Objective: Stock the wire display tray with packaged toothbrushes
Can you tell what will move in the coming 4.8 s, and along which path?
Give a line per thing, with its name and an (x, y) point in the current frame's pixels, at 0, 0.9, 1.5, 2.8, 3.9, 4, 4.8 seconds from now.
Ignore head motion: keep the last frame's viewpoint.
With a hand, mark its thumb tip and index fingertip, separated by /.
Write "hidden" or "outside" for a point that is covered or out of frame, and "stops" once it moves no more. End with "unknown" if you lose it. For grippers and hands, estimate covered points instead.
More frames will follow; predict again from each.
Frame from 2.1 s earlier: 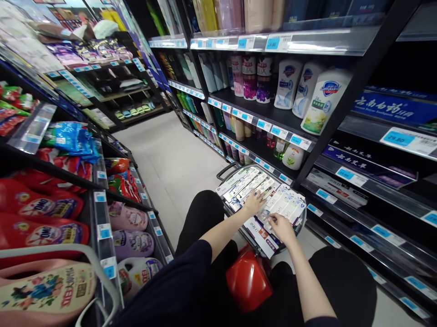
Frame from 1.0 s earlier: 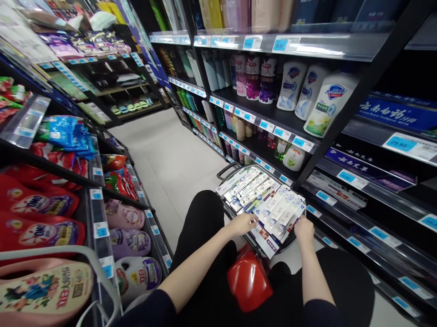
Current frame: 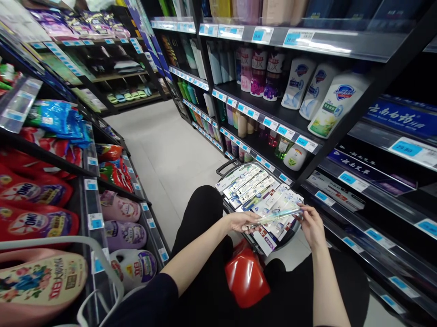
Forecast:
green and blue toothbrush pack: (277, 216) (279, 217) (280, 219) (260, 199) (261, 203) (258, 205) (258, 205)
left hand: (259, 223)/(265, 226) (265, 232)/(270, 225) (264, 233)/(270, 224) (265, 210)/(262, 206) (254, 209)/(255, 208) (253, 199)/(253, 199) (251, 200)/(251, 187)
right hand: (305, 211)/(302, 210) (300, 207)/(299, 205) (299, 208)/(297, 208) (266, 218)/(269, 215) (270, 216)/(271, 215) stops

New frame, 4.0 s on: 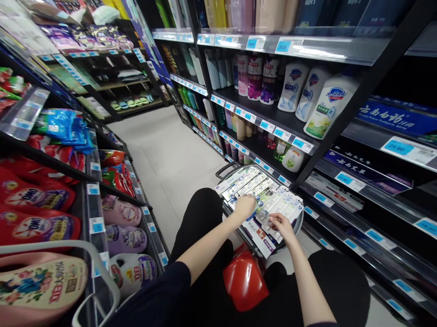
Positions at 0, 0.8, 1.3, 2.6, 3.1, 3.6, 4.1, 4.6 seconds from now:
left hand: (252, 201)/(252, 201) (250, 202)/(250, 189) (250, 205)/(252, 192) (246, 193)/(242, 185) (246, 194)/(242, 186) (250, 194)/(250, 187) (247, 197)/(250, 189) (251, 199)/(248, 185)

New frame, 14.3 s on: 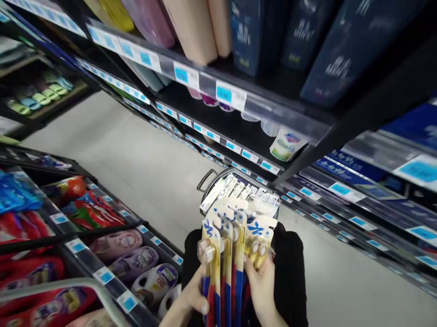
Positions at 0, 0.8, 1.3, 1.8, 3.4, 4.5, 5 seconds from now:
yellow and blue twin toothbrush pack: (255, 259) outside outside (225, 304) (256, 217) (256, 219) (283, 232)
bunch of red-blue-gold toothbrush packs: (223, 265) (220, 310) (214, 317) (199, 305) (176, 300) (184, 293) (189, 288)
left hand: (208, 316)/(233, 256) outside/(222, 303) outside/(222, 292) outside/(205, 282) outside/(172, 285) (174, 321)/(180, 280) (177, 314)/(182, 274)
right hand: (245, 256)/(247, 246) (243, 299)/(246, 274) (244, 300)/(245, 270) (221, 293)/(225, 268) (260, 206)/(260, 209) (261, 208)/(262, 211) (291, 223)/(283, 214)

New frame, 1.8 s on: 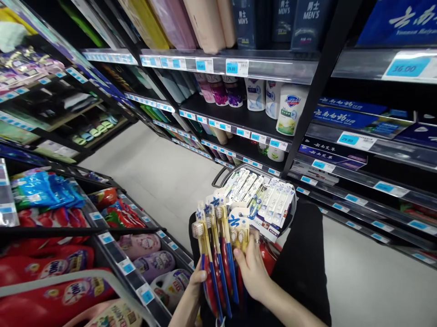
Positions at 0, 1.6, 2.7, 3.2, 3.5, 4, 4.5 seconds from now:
yellow and blue twin toothbrush pack: (240, 243) (270, 200) (270, 200) (299, 204) (279, 206) (271, 200) (272, 200)
bunch of red-blue-gold toothbrush packs: (216, 257) (194, 252) (201, 248) (206, 245) stops
left hand: (211, 274)/(221, 241) (185, 273)/(191, 241) (192, 268)/(198, 239) (195, 263)/(200, 235) (195, 266)/(199, 236) stops
right hand: (237, 250)/(241, 235) (274, 192)/(274, 196) (275, 193)/(276, 196) (307, 199)/(298, 193) (282, 191)/(281, 194) (275, 193)/(276, 196) (276, 194)/(278, 197)

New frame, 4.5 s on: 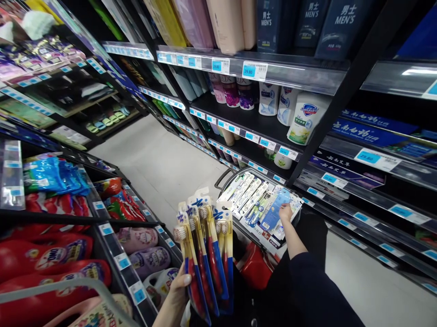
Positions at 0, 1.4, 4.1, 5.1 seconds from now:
bunch of red-blue-gold toothbrush packs: (204, 256) (224, 251) (211, 256) (241, 258)
yellow and blue twin toothbrush pack: hidden (244, 242) (258, 203) (258, 203)
left hand: (194, 279)/(201, 244) (212, 273)/(220, 249) (203, 277)/(211, 253) (232, 282)/(245, 254)
right hand: (280, 202)/(282, 206) (253, 242)/(248, 237) (262, 205)/(263, 210) (283, 231)/(281, 232)

